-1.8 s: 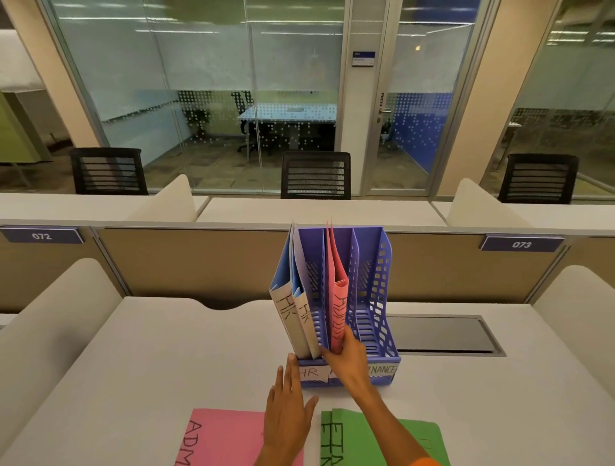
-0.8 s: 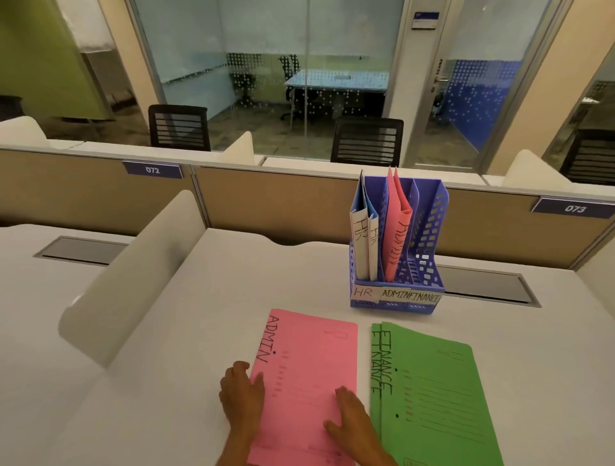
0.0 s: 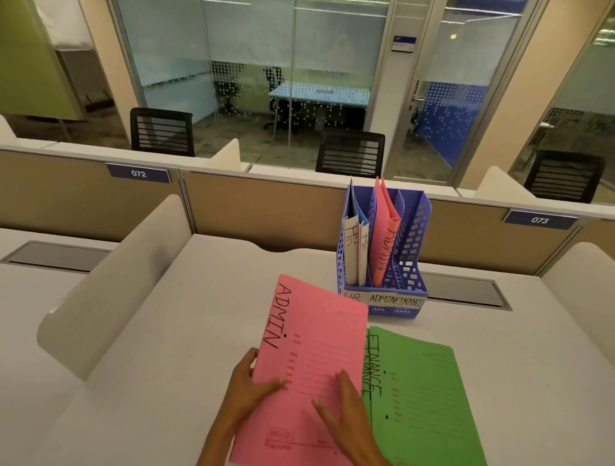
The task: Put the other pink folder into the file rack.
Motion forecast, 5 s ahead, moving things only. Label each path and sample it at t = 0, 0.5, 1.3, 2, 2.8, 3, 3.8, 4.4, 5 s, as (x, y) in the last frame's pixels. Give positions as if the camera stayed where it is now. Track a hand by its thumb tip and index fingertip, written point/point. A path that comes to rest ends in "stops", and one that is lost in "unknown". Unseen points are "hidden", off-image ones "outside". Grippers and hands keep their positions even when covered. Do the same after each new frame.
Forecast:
pink ADMIN folder: (306, 370) (379, 302) (480, 285) (431, 211) (396, 209) (392, 210) (395, 212) (387, 242) (383, 227)
left hand: (293, 381)/(274, 358) (365, 344)/(356, 325) (452, 341)/(450, 314) (364, 295)/(344, 284) (360, 294)/(345, 273) (359, 294)/(343, 281) (357, 289)/(342, 290) (357, 289)/(343, 281) (359, 283)/(346, 262)
right hand: (312, 395)/(342, 364) (354, 348)/(394, 309) (494, 307)/(482, 309) (443, 227)/(434, 235) (397, 229)/(398, 224) (397, 229)/(397, 224) (388, 226)/(410, 223) (381, 266)/(396, 263) (385, 252)/(399, 253)

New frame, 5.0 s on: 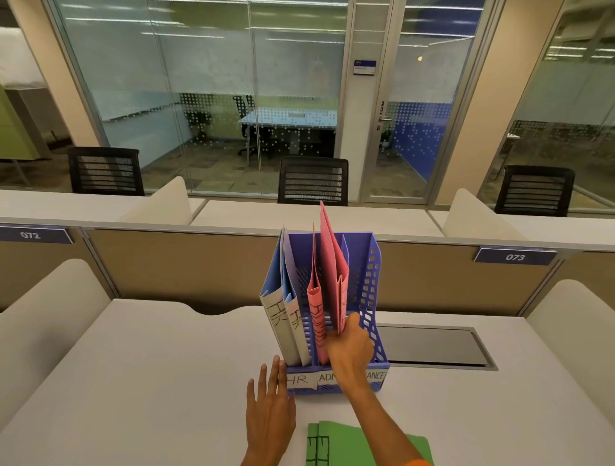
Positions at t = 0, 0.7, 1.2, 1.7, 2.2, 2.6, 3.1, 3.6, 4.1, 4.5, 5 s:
pink ADMIN folder: (316, 302) (316, 302) (316, 302) (316, 302) (316, 302) (316, 302) (310, 267) (308, 261) (307, 257) (310, 299) (310, 299)
pink ADMIN folder: (334, 279) (327, 281) (335, 281) (335, 272) (326, 285) (329, 287) (320, 261) (328, 281) (328, 293) stops
left hand: (288, 379)/(273, 348) (290, 376)/(279, 362) (305, 430)/(286, 383) (296, 392)/(279, 357) (293, 383)/(276, 352) (294, 336)/(289, 332) (339, 292)/(328, 273) (320, 261)/(320, 244) (321, 283)/(318, 264) (332, 308)/(327, 292) outside/(317, 453)
right hand: (327, 324)/(345, 324) (319, 327)/(339, 324) (317, 320)/(340, 305) (334, 294)/(344, 294) (314, 319)/(337, 311) (313, 329)/(337, 321) (319, 327)/(327, 325) (310, 320)/(328, 310) (315, 348)/(329, 336) (332, 353)/(342, 341) (353, 451)/(361, 426)

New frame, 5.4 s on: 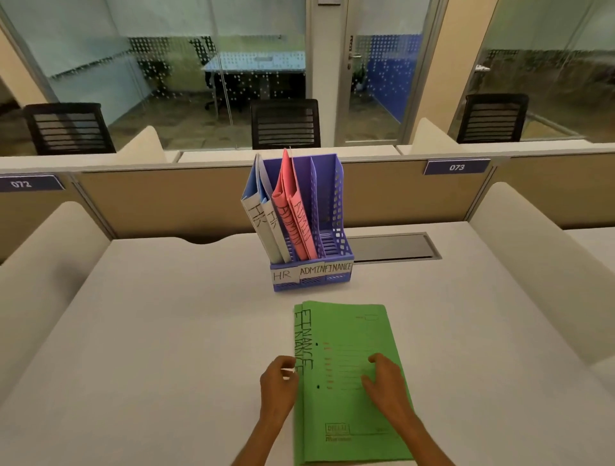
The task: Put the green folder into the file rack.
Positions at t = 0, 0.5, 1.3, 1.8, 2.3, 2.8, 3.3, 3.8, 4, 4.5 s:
green FINANCE folder: (353, 380) (358, 382) (408, 272) (398, 261) (372, 171) (344, 162) (330, 181) (325, 197) stops
left hand: (295, 375)/(297, 364) (324, 385)/(314, 375) (400, 335)/(388, 316) (377, 323)/(368, 289) (291, 277)/(267, 260) (288, 272)/(270, 268) (287, 269)/(271, 265) (285, 269)/(270, 267) (287, 275)/(270, 263) (286, 341)/(279, 329)
right hand: (366, 377)/(372, 361) (381, 404)/(395, 384) (374, 323)/(382, 301) (394, 275)/(390, 278) (372, 199)/(369, 205) (341, 185)/(340, 186) (326, 208)/(327, 209) (322, 236)/(325, 231) (322, 243)/(332, 228) (361, 345)/(379, 322)

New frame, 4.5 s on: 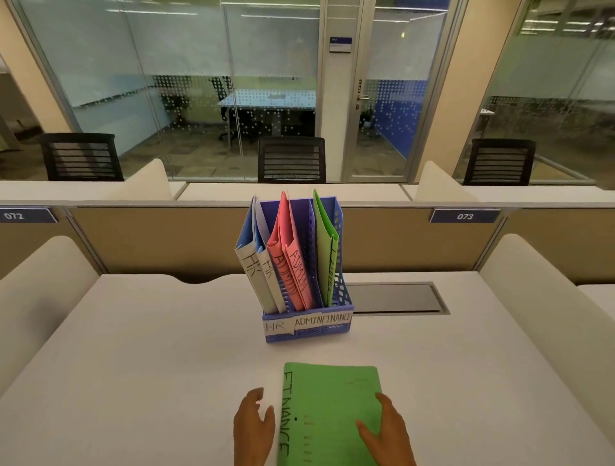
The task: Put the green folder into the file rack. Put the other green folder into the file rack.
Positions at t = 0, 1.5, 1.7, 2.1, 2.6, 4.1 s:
green FINANCE folder: (329, 419) (397, 338) (400, 317) (384, 240) (350, 218) (330, 262)
left hand: (271, 412)/(264, 395) (398, 453)/(395, 401) (328, 378)/(311, 343) (284, 336)/(263, 311) (279, 334)/(262, 309) (271, 334)/(261, 306)
right hand: (357, 423)/(378, 393) (401, 403)/(407, 393) (409, 358)/(407, 358) (384, 266)/(383, 279) (346, 234)/(345, 239) (322, 305)/(326, 290)

